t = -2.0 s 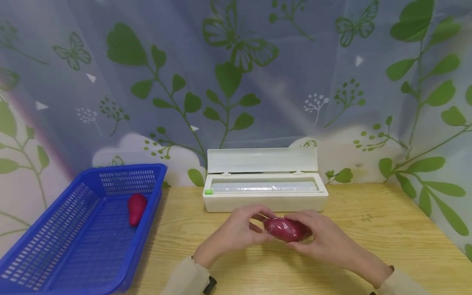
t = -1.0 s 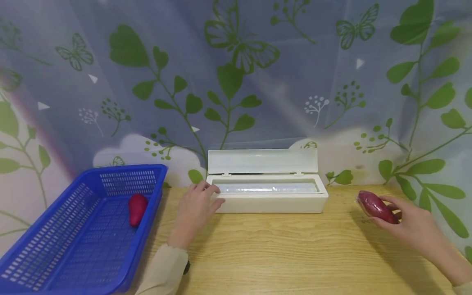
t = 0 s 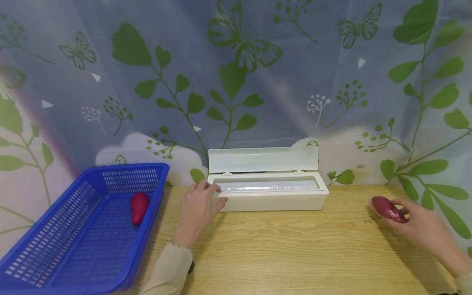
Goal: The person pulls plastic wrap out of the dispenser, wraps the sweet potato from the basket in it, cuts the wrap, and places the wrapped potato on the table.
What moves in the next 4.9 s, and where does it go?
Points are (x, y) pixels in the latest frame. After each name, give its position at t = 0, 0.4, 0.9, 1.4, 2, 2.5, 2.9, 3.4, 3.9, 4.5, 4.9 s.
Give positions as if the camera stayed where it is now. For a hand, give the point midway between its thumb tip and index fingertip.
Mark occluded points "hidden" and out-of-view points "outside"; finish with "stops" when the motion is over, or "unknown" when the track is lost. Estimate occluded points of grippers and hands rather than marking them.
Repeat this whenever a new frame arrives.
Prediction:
left hand: (224, 192) (225, 192) (225, 192) (225, 192) (224, 192) (224, 185) (226, 183) (225, 182) (219, 179) (223, 182) (225, 182)
right hand: (378, 209) (379, 210) (379, 208) (346, 196) (314, 190) (308, 184) (303, 181) (302, 183) (306, 176) (306, 170) (307, 171)

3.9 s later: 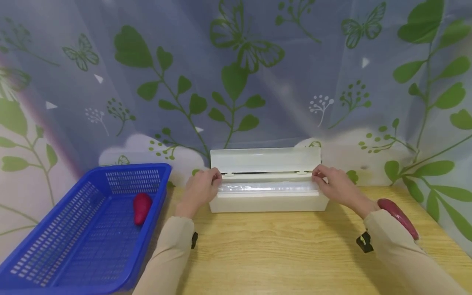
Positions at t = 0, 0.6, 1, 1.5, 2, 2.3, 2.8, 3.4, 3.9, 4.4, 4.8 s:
clear plastic wrap sheet: (267, 179) (267, 180) (268, 179) (268, 178) (268, 170) (269, 167) (269, 162) (270, 155) (271, 151) (273, 145) (274, 145)
left hand: (221, 180) (225, 183) (227, 183) (225, 176) (222, 162) (221, 156) (219, 146) (217, 136) (215, 129) (212, 122) (209, 120)
right hand: (309, 177) (308, 170) (310, 172) (310, 171) (314, 160) (317, 153) (323, 143) (328, 132) (333, 125) (338, 118) (347, 118)

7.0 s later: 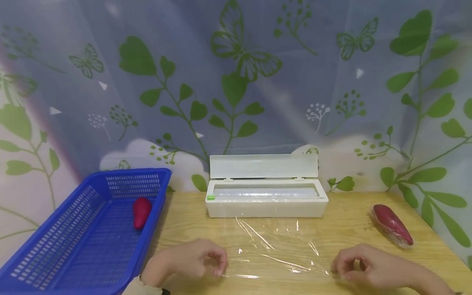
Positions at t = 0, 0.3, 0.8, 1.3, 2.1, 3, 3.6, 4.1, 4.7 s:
red sweet potato: (141, 212) (141, 212) (141, 212) (141, 212) (141, 212) (142, 215) (130, 212) (129, 213) (249, 207)
clear plastic wrap sheet: (274, 245) (274, 255) (273, 257) stops
left hand: (219, 268) (219, 287) (235, 268) (226, 207) (168, 182) (147, 209) (138, 213) (136, 212) (248, 204)
right hand: (340, 271) (337, 285) (318, 254) (314, 263) stops

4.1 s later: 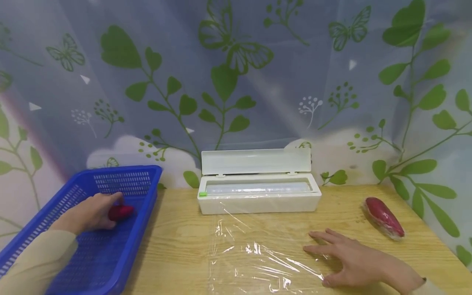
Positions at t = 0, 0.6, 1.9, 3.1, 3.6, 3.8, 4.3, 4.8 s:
red sweet potato: (119, 212) (240, 204) (271, 234) (271, 227) (269, 228) (268, 231) (266, 223) (267, 219)
clear plastic wrap sheet: (263, 254) (263, 254) (268, 245) (268, 222) (267, 221) (267, 223) (265, 218) (264, 215)
left hand: (126, 211) (239, 200) (220, 265) (260, 219) (262, 225) (263, 227) (257, 216) (255, 216)
right hand: (308, 258) (308, 258) (320, 266) (285, 223) (271, 226) (271, 227) (269, 219) (276, 217)

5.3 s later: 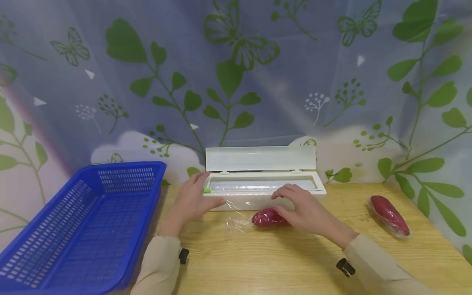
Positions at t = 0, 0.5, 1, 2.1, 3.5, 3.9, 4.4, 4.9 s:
green slide cutter: (206, 190) (206, 190) (206, 190) (216, 191) (293, 188) (296, 188) (320, 186) (321, 188)
right hand: (271, 201) (243, 185) (220, 186) (222, 190) (294, 189) (299, 188) (318, 188) (317, 187)

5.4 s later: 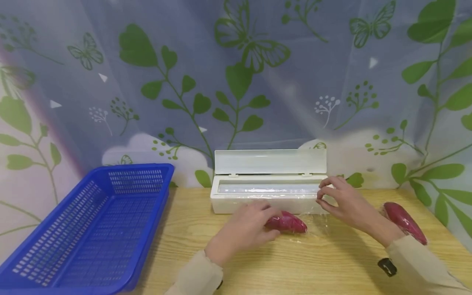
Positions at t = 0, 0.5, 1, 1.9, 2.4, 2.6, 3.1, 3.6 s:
red sweet potato: (285, 223) (289, 221) (292, 241) (280, 227) (279, 219) (282, 218) (287, 228) (294, 237)
clear plastic wrap sheet: (288, 222) (293, 221) (293, 242) (282, 227) (282, 220) (285, 218) (291, 229) (297, 238)
left hand: (276, 218) (279, 219) (275, 233) (266, 221) (274, 211) (275, 211) (276, 216) (277, 227)
right hand: (315, 199) (308, 211) (296, 240) (283, 226) (289, 212) (296, 210) (288, 217) (289, 233)

